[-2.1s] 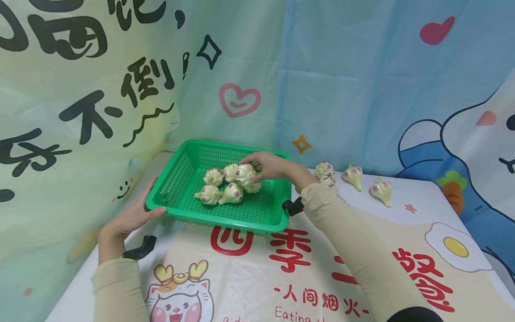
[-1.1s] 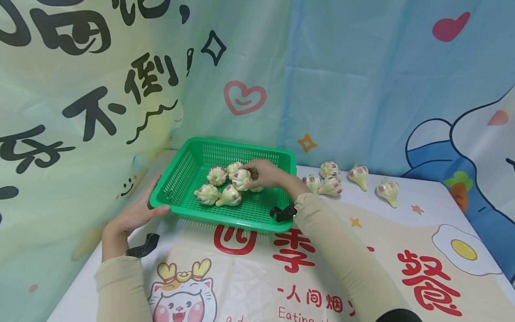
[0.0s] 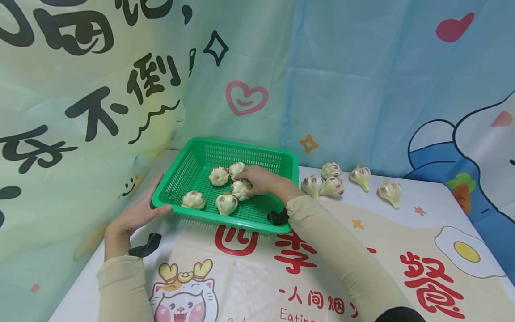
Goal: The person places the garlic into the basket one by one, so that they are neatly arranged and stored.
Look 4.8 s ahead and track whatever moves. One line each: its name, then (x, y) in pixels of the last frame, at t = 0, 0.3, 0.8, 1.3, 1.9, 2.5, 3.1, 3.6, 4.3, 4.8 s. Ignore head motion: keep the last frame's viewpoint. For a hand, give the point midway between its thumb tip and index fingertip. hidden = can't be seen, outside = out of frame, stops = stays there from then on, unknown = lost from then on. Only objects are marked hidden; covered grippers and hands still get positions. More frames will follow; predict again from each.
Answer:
right hand: (246, 187) (245, 188) (245, 191) (243, 185) (261, 171) (312, 175) (360, 175) (386, 182) (399, 188) (396, 190)

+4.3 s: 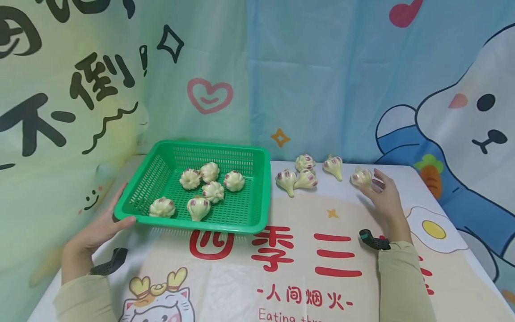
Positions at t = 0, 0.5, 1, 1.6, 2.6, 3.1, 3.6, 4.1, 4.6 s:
white garlic bulb with purple streaks: (361, 179) (359, 179) (359, 179) (358, 178) (360, 177) (358, 173) (356, 170) (349, 168) (335, 168)
right hand: (371, 175) (368, 177) (366, 177) (361, 175) (364, 172) (363, 169) (359, 166) (351, 165) (338, 166)

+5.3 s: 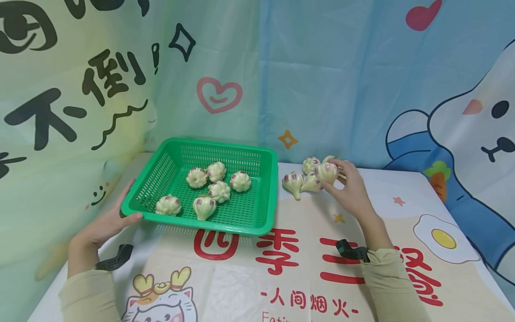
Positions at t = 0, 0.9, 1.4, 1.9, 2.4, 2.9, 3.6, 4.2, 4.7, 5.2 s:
white garlic bulb with purple streaks: (326, 174) (307, 178) (300, 181) (294, 184) (288, 188) (281, 186) (259, 179) (240, 177) (234, 174) (227, 176)
right hand: (330, 172) (313, 177) (305, 181) (300, 184) (296, 187) (289, 187) (262, 177) (244, 175) (236, 173) (231, 174)

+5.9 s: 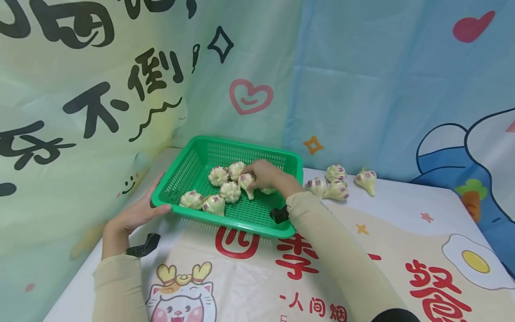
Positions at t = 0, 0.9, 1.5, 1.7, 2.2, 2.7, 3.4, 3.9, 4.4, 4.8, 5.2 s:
right hand: (250, 181) (250, 180) (254, 171) (261, 168) (301, 160) (336, 173) (345, 182) (344, 185) (344, 186) (346, 189) (349, 188)

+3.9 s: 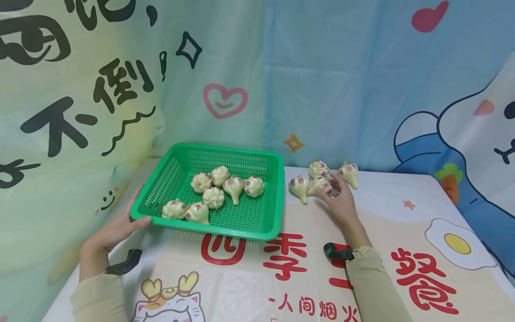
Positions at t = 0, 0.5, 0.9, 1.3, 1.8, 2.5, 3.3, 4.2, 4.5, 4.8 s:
white garlic bulb with purple streaks: (320, 186) (320, 186) (322, 187) (323, 188) (324, 189) (324, 188) (326, 182) (323, 176) (321, 173) (317, 172)
right hand: (328, 180) (328, 181) (330, 185) (333, 183) (329, 187) (330, 186) (332, 181) (328, 174) (325, 172) (321, 171)

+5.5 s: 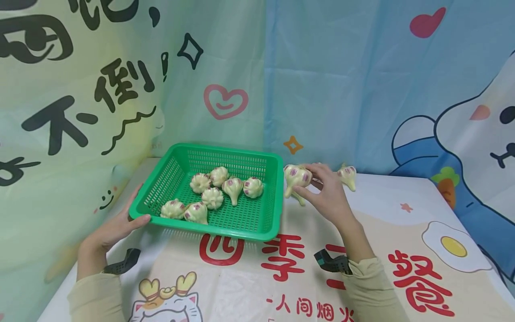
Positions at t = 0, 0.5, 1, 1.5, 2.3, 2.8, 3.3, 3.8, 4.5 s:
white garlic bulb with purple streaks: (297, 177) (287, 181) (278, 184) (265, 187) (251, 185) (242, 181) (240, 184) (232, 187) (229, 200)
right hand: (302, 178) (293, 181) (286, 184) (271, 186) (258, 182) (250, 179) (247, 183) (240, 185) (237, 197)

